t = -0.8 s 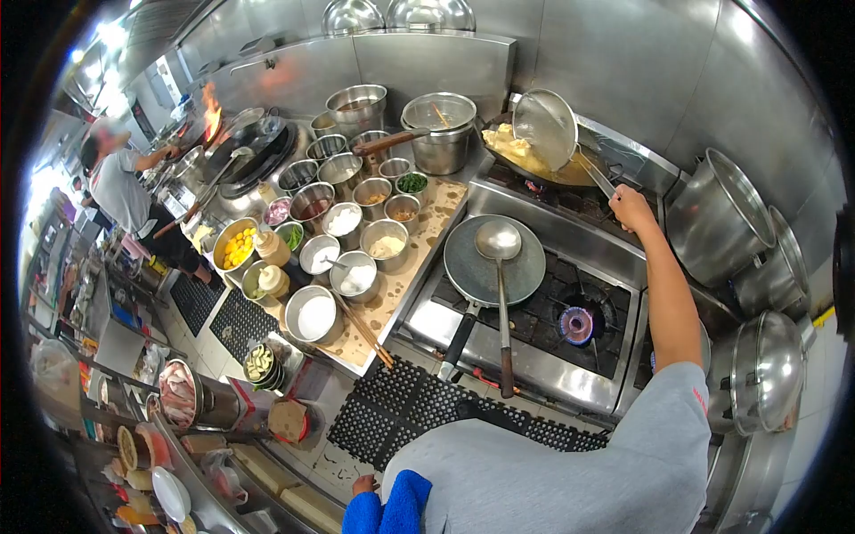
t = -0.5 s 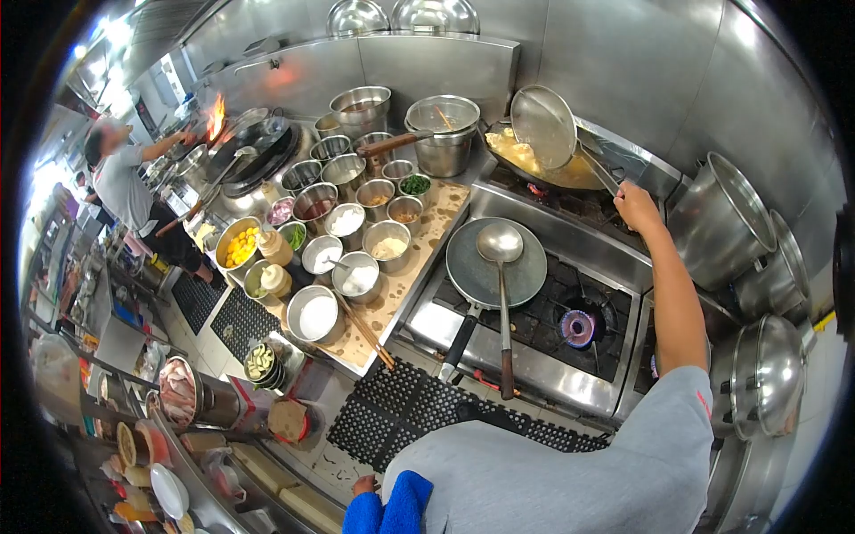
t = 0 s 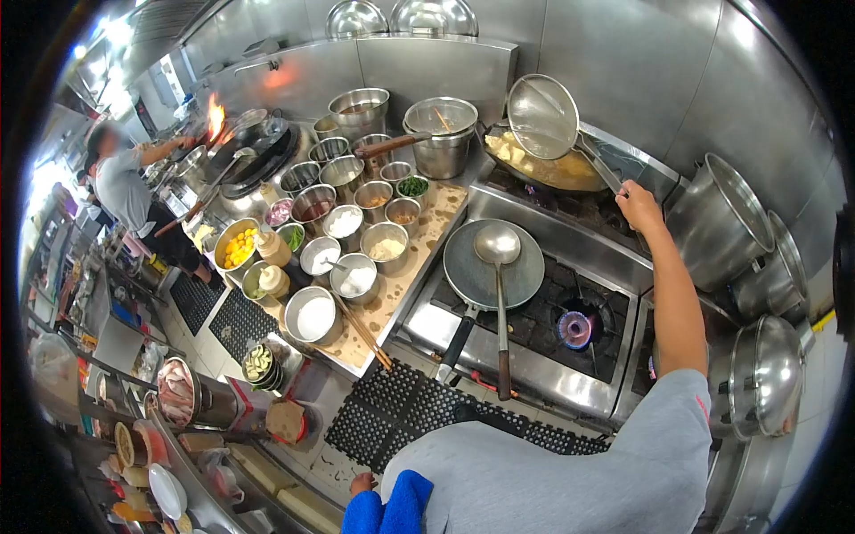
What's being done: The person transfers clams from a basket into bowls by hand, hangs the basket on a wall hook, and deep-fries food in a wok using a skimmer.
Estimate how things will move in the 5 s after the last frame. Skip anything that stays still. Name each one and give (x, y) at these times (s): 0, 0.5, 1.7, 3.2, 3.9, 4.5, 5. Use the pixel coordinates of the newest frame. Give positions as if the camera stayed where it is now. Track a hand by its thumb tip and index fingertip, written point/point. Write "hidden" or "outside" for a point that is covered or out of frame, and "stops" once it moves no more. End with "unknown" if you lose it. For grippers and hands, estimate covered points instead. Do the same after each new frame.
long-handled metal mesh skimmer: (550, 124) (546, 128) (543, 114) (529, 120) (562, 119) (605, 144) (590, 148)
right hand: (618, 199)/(622, 197) (596, 182)/(598, 180) (606, 171)/(608, 168) (607, 195)/(614, 195) (631, 197)/(637, 198) (651, 203)/(656, 201) (646, 204)/(651, 203)

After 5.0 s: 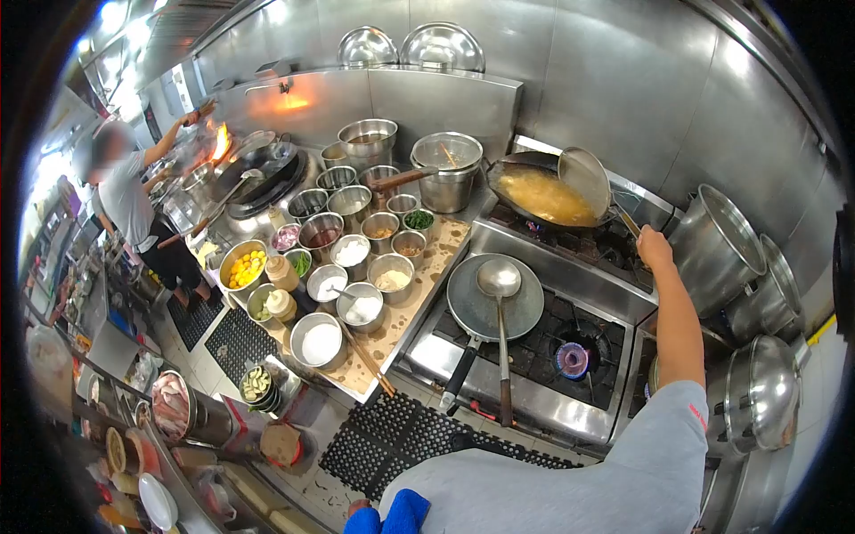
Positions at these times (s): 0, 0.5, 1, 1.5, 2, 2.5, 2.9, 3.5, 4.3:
long-handled metal mesh skimmer: (589, 184) (610, 172) (595, 182) (453, 141) (446, 148) stops
left hand: (368, 497)/(370, 498) (367, 498)/(369, 499) (366, 501)/(366, 502) (371, 509)/(369, 510) outside (333, 499)/(337, 503) (367, 525)/(367, 529) (459, 518)/(452, 517) (438, 522)/(439, 521)
right hand: (641, 238)/(646, 237) (661, 243)/(664, 244) (617, 255)/(618, 262) (461, 190)/(465, 193) (415, 234)/(398, 246) (381, 481)/(380, 477) (425, 493)/(421, 485) (543, 511)/(538, 506) (583, 512)/(581, 514)

